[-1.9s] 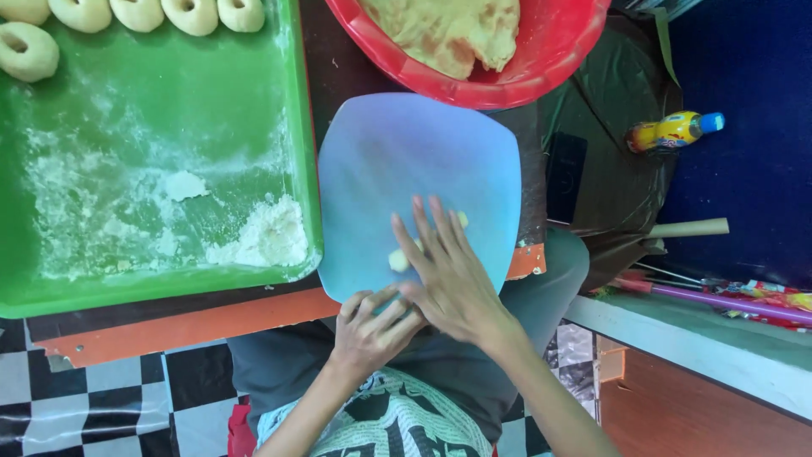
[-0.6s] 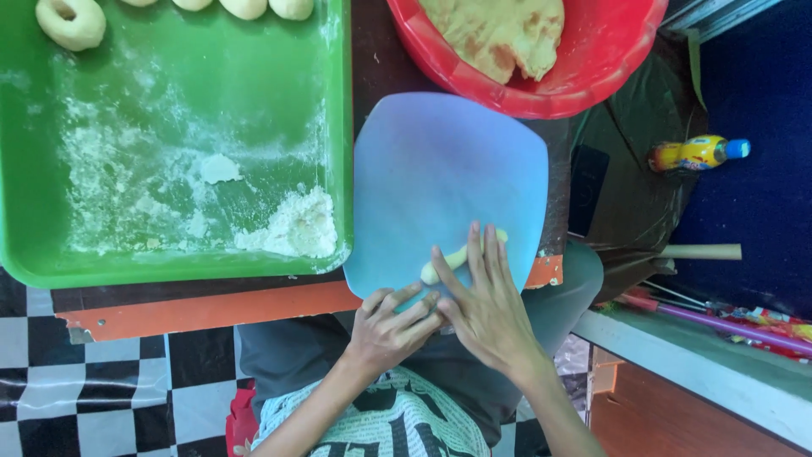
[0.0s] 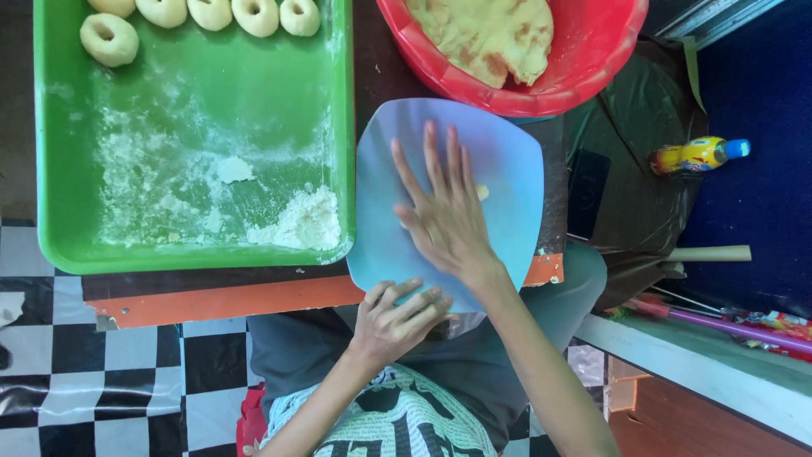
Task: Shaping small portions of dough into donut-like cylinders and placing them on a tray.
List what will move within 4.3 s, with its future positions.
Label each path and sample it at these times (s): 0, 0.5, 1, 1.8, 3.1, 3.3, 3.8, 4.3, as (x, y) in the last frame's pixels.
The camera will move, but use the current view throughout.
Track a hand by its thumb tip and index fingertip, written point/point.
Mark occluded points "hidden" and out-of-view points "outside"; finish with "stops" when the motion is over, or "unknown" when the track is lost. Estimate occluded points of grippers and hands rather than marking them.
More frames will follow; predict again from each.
small piece of dough: (444, 208) (448, 238) (440, 196) (443, 186) (448, 213) (463, 251) (462, 267) (453, 278)
left hand: (449, 304)/(446, 298) (443, 304)/(438, 304) (443, 302)/(445, 289) (442, 303)/(438, 295) (453, 308)/(440, 304) (442, 302)/(434, 298) (445, 286)/(446, 262) (404, 308)/(409, 296)
right hand: (394, 210)/(393, 148) (412, 266)/(417, 207) (381, 185)/(386, 123) (377, 162)/(388, 100) (400, 243)/(401, 173) (437, 295)/(427, 245) (481, 264)/(479, 246) (479, 278)/(483, 270)

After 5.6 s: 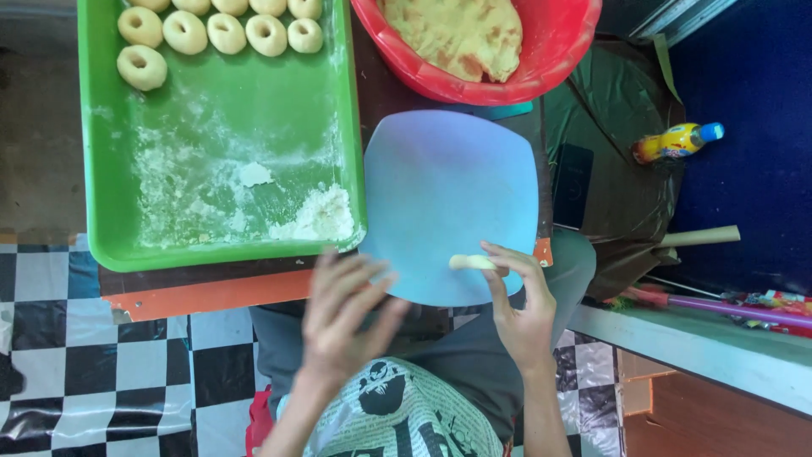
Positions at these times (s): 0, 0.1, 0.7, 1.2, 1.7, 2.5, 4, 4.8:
small piece of dough: (473, 263) (467, 274) (443, 282) (441, 288) (452, 308) (467, 346) (458, 344) (469, 341)
left hand: (403, 297)/(393, 273) (442, 310)/(430, 270) (441, 308)/(436, 265) (439, 312)/(438, 281) (446, 327)/(443, 306) (461, 366)/(465, 326) (459, 379)/(441, 364) (458, 370)/(446, 353)
right hand: (482, 273)/(490, 263) (476, 287)/(486, 272) (463, 302)/(462, 276) (454, 313)/(454, 297) (453, 326)/(466, 293) (476, 350)/(488, 344) (455, 353)/(474, 368) (472, 372)/(490, 380)

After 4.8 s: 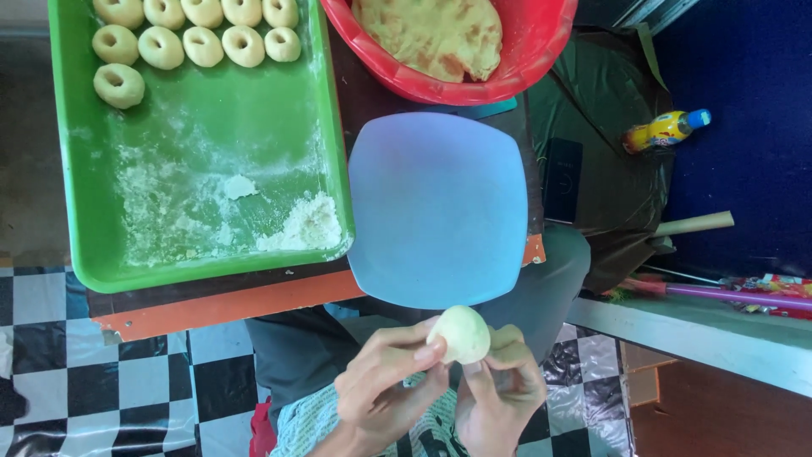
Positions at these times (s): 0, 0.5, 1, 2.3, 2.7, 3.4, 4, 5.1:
small piece of dough: (459, 335) (467, 354) (453, 356) (452, 340) (471, 331) (455, 352) (447, 361) (446, 324)
left hand: (448, 365)/(434, 349) (457, 372)/(446, 338) (451, 382)/(443, 328) (443, 349)/(433, 342) (452, 366)/(455, 354) (461, 381)/(443, 318) (440, 379)/(455, 346) (430, 338)/(424, 316)
right hand: (464, 366)/(482, 374) (468, 372)/(483, 356) (445, 368)/(472, 363) (455, 356)/(440, 333) (490, 346)/(459, 310) (475, 356)/(443, 329) (468, 359)/(446, 346) (435, 347)/(457, 325)

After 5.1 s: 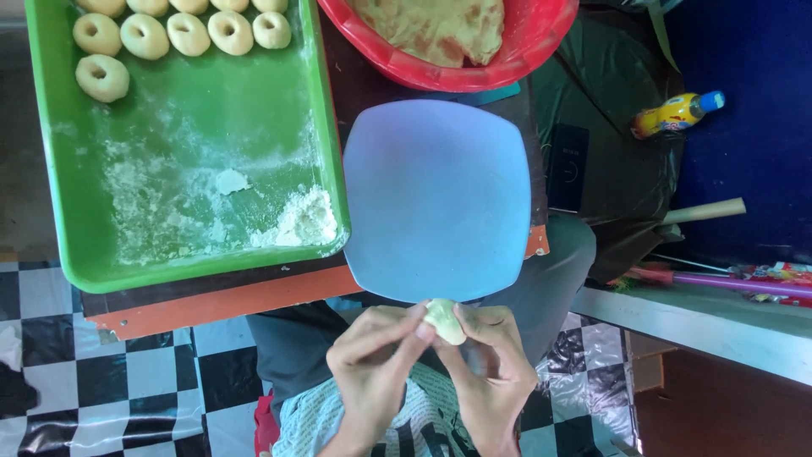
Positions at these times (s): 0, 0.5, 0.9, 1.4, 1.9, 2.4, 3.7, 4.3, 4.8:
small piece of dough: (443, 321) (444, 312) (442, 253) (434, 241) (432, 228) (419, 182) (417, 199) (442, 237) (438, 232)
left hand: (426, 335)/(420, 313) (406, 354)/(431, 317) (442, 355)/(437, 298) (429, 294)/(432, 285) (428, 298)/(425, 290) (436, 295)/(431, 279) (434, 302)/(438, 284) (440, 299)/(439, 284) (446, 303)/(437, 293)
right hand: (432, 344)/(454, 322) (429, 333)/(454, 297) (447, 267)/(451, 236) (442, 259)/(430, 237) (407, 266)/(424, 214) (359, 173)/(373, 103) (389, 218)/(393, 139) (432, 293)/(440, 221) (418, 279)/(430, 204)

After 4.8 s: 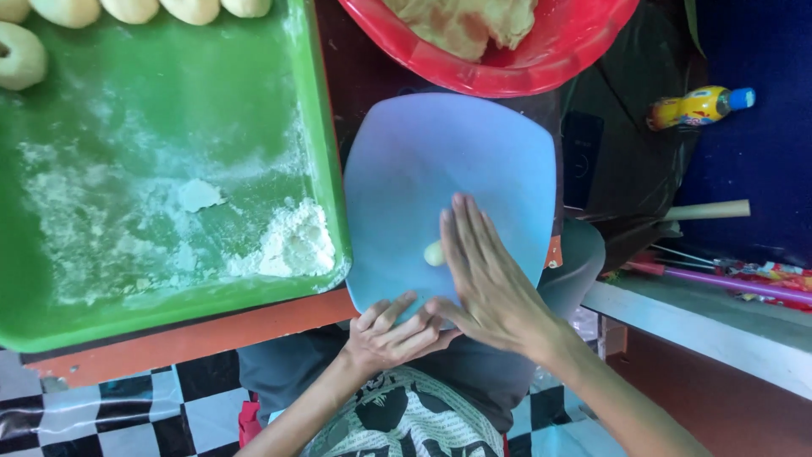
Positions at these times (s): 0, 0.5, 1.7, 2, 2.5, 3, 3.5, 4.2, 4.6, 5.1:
small piece of dough: (450, 249) (440, 203) (440, 190) (457, 233) (464, 256) (453, 194) (473, 257) (448, 186) (470, 258) (453, 212)
left hand: (454, 325)/(443, 311) (455, 312)/(438, 303) (459, 305)/(432, 305) (458, 316)/(438, 307) (452, 304)/(457, 296) (461, 298)/(454, 287) (451, 314)/(451, 309) (445, 295)/(454, 297) (452, 311)/(446, 312) (449, 289)/(454, 293)
right hand: (426, 305)/(441, 213) (382, 209)/(398, 110) (366, 197)/(388, 100) (403, 266)/(427, 172) (461, 317)/(466, 247) (380, 180)/(397, 102) (463, 344)/(459, 250) (371, 195)/(382, 112) (451, 325)/(456, 252) (403, 217)/(411, 143)

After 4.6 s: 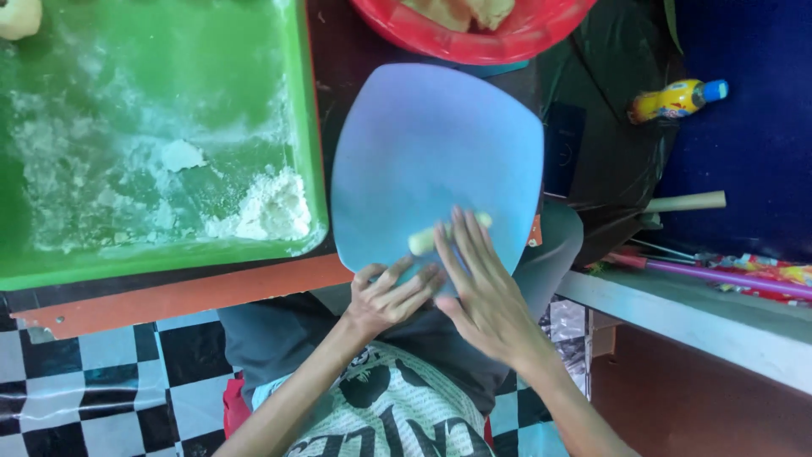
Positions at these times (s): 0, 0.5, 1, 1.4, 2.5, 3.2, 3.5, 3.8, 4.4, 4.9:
small piece of dough: (449, 232) (434, 189) (435, 206) (448, 241) (449, 244) (424, 171) (443, 213) (443, 230) (444, 199) (437, 199)
left hand: (433, 285)/(427, 289) (431, 266)/(435, 271) (416, 271)/(430, 282) (419, 275)/(431, 279) (427, 289)/(425, 291) (425, 265)/(430, 268) (433, 283)/(424, 286) (433, 280)/(427, 276) (428, 282)/(424, 286) (417, 274)/(429, 274)
right hand: (431, 298)/(436, 227) (385, 194)/(392, 122) (396, 237)/(402, 161) (427, 307)/(428, 239) (426, 304)/(419, 235) (343, 167)/(357, 86) (402, 247)/(403, 176) (475, 276)/(442, 206) (386, 239)/(407, 165) (389, 226)/(402, 155)

